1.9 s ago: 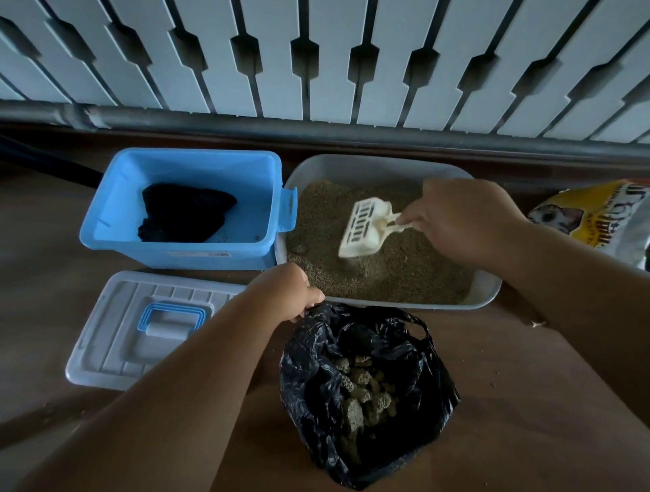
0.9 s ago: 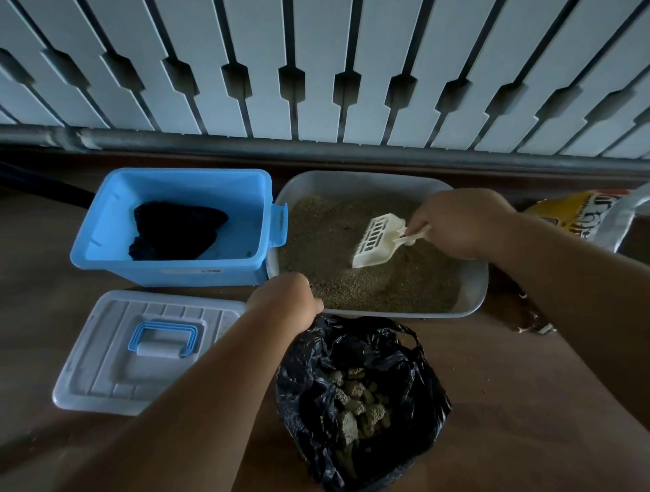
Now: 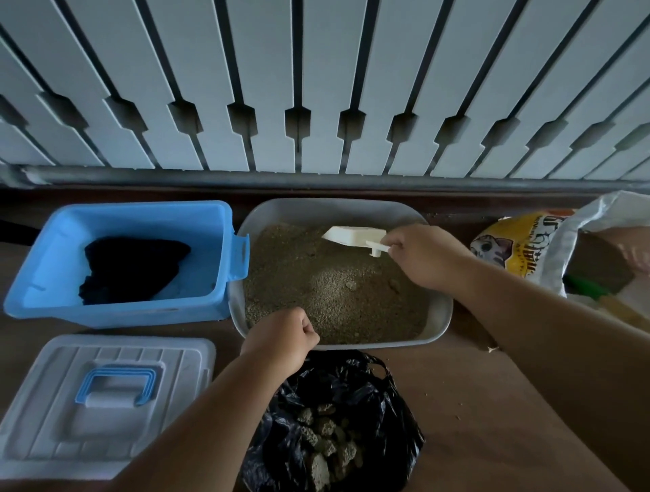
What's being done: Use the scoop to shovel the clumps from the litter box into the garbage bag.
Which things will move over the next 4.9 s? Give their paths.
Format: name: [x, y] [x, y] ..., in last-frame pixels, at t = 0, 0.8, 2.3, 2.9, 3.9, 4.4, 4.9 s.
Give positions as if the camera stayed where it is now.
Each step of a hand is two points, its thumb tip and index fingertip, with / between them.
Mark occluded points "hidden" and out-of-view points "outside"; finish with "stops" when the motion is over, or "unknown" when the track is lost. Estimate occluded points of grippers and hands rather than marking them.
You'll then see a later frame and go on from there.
cream slotted litter scoop: [359, 238] [333, 254] [371, 241] [286, 270] [421, 254] [405, 300] [361, 316]
left hand: [315, 330]/[311, 334] [292, 305]/[291, 310] [292, 312]/[292, 315] [293, 320]/[293, 322] [323, 330]/[314, 334] [323, 352]/[315, 345] [312, 350]/[308, 350]
right hand: [395, 243]/[379, 250] [361, 263]/[358, 264] [402, 258]/[390, 257] [335, 278]/[316, 272] [460, 267]/[462, 277] [431, 283]/[440, 297] [384, 309]/[383, 327]

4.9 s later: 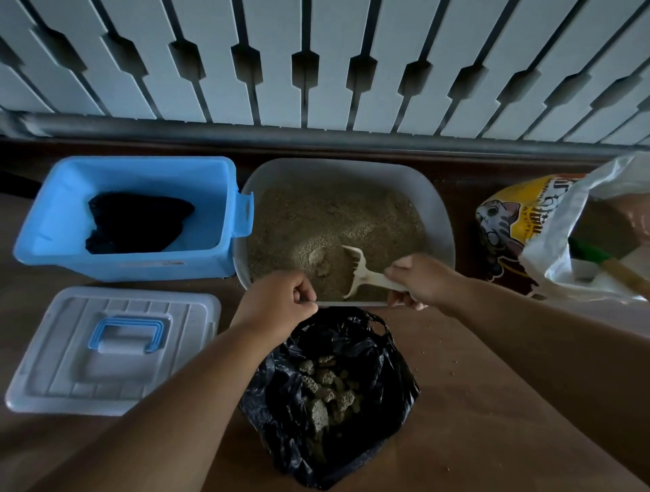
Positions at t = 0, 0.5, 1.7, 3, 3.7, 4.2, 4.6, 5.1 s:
cream slotted litter scoop: [364, 275] [341, 266] [350, 259] [343, 323] [334, 334] [378, 244] [403, 238] [410, 269]
left hand: [315, 305]/[311, 304] [300, 286]/[292, 250] [309, 342]/[290, 329] [281, 324]/[279, 335] [281, 339]/[279, 355] [317, 348]/[287, 330] [293, 296]/[271, 311] [307, 297]/[278, 308]
right hand: [387, 268]/[384, 286] [349, 273]/[351, 269] [381, 279]/[391, 290] [384, 330]/[386, 324] [402, 331]/[380, 324] [426, 271]/[419, 252] [455, 249]/[446, 236] [427, 248]/[433, 258]

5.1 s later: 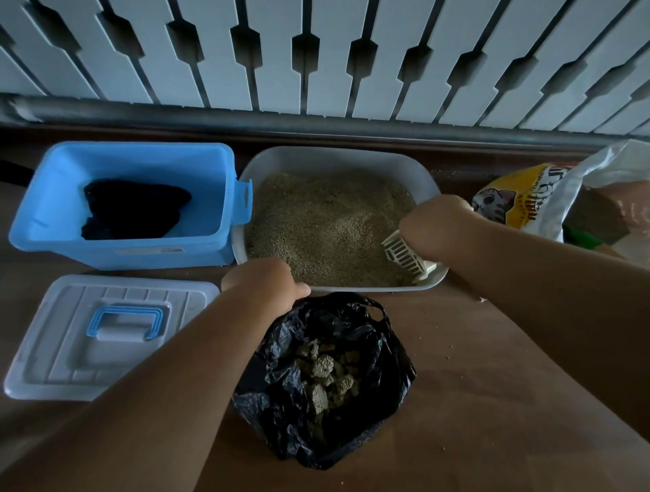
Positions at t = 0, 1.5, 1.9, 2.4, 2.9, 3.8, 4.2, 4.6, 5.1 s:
cream slotted litter scoop: [408, 256] [352, 233] [360, 232] [335, 277] [328, 312] [328, 259] [324, 219] [299, 222] [349, 184]
left hand: [307, 283]/[278, 294] [304, 284]/[284, 304] [305, 306]/[275, 298] [287, 343]/[268, 313] [272, 339]/[255, 323] [284, 287]/[272, 294] [256, 283]/[256, 302] [249, 275]/[250, 292] [310, 241]/[310, 249]
right hand: [425, 235]/[431, 245] [373, 252]/[386, 266] [384, 256]/[393, 270] [367, 294]/[377, 302] [395, 296]/[374, 296] [362, 286]/[367, 268] [369, 241]/[360, 230] [342, 242]/[333, 240] [382, 217]/[369, 201]

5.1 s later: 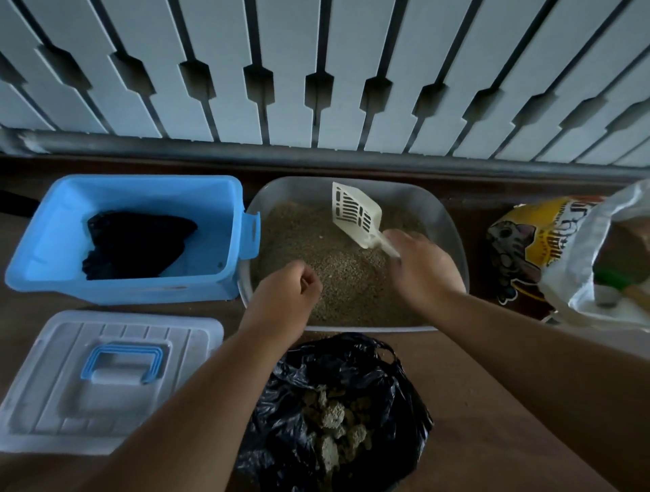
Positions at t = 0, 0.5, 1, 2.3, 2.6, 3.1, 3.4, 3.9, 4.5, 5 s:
cream slotted litter scoop: [360, 218] [404, 205] [351, 230] [330, 270] [379, 241] [353, 289] [350, 278] [359, 253] [331, 237] [316, 268]
left hand: [320, 279]/[320, 288] [319, 298]/[319, 301] [315, 308]/[322, 303] [258, 301]/[274, 302] [263, 304]/[275, 306] [266, 304]/[279, 306] [266, 304]/[277, 307] [264, 304]/[277, 307] [264, 301]/[276, 305] [264, 304]/[273, 299]
right hand: [395, 253]/[381, 236] [440, 236]/[430, 224] [387, 245]/[383, 231] [373, 273]/[356, 265] [424, 248]/[402, 239] [395, 299]/[382, 295] [394, 284]/[377, 282] [391, 264]/[384, 261] [364, 256]/[357, 252] [350, 287]/[341, 286]

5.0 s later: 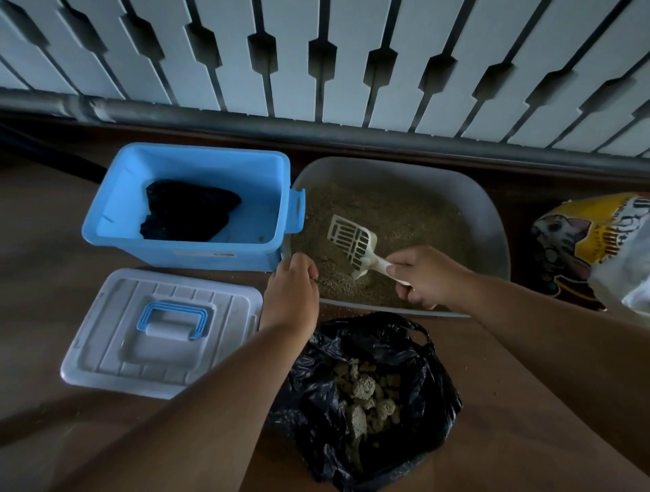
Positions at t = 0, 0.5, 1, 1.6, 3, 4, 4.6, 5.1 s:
cream slotted litter scoop: [356, 246] [343, 245] [389, 253] [399, 262] [457, 210] [379, 198] [388, 222] [408, 233]
left hand: [305, 276]/[314, 273] [307, 277]/[313, 278] [313, 276]/[316, 275] [324, 282]/[320, 286] [338, 279]/[334, 298] [335, 278]/[332, 291] [332, 273]/[328, 285] [332, 281]/[329, 280]
right hand: [390, 267]/[379, 266] [375, 269]/[364, 269] [436, 291]/[418, 287] [457, 291]/[441, 296] [492, 247]/[484, 258] [416, 221]/[402, 211] [429, 235]/[424, 247] [447, 237]/[442, 243]

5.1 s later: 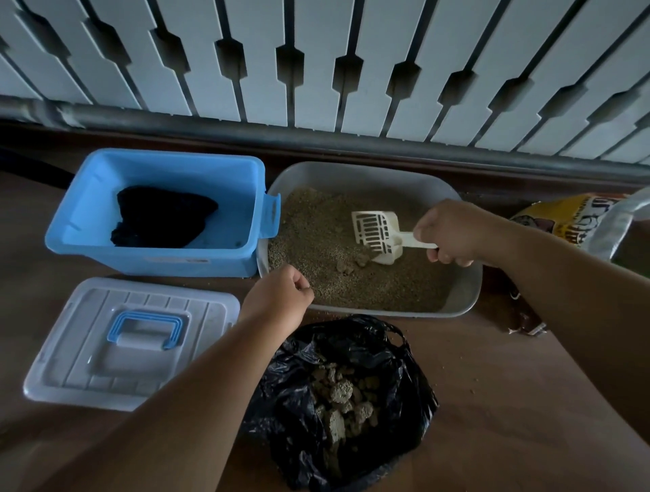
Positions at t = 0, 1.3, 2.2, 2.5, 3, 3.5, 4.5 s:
cream slotted litter scoop: [382, 236] [377, 255] [373, 288] [369, 299] [363, 353] [370, 319] [389, 195]
black plastic garbage bag: [341, 401] [341, 401] [340, 399] [338, 401] [339, 408] [350, 411] [341, 394]
left hand: [308, 285]/[306, 284] [329, 346]/[307, 340] [311, 339]/[297, 328] [311, 334]/[288, 325] [301, 344]/[280, 334] [295, 367]/[288, 378] [309, 290]/[302, 292]
right hand: [419, 239]/[415, 245] [420, 278]/[416, 297] [424, 301]/[433, 321] [425, 311]/[435, 331] [421, 334]/[439, 347] [422, 309]/[446, 323] [422, 221]/[416, 210]

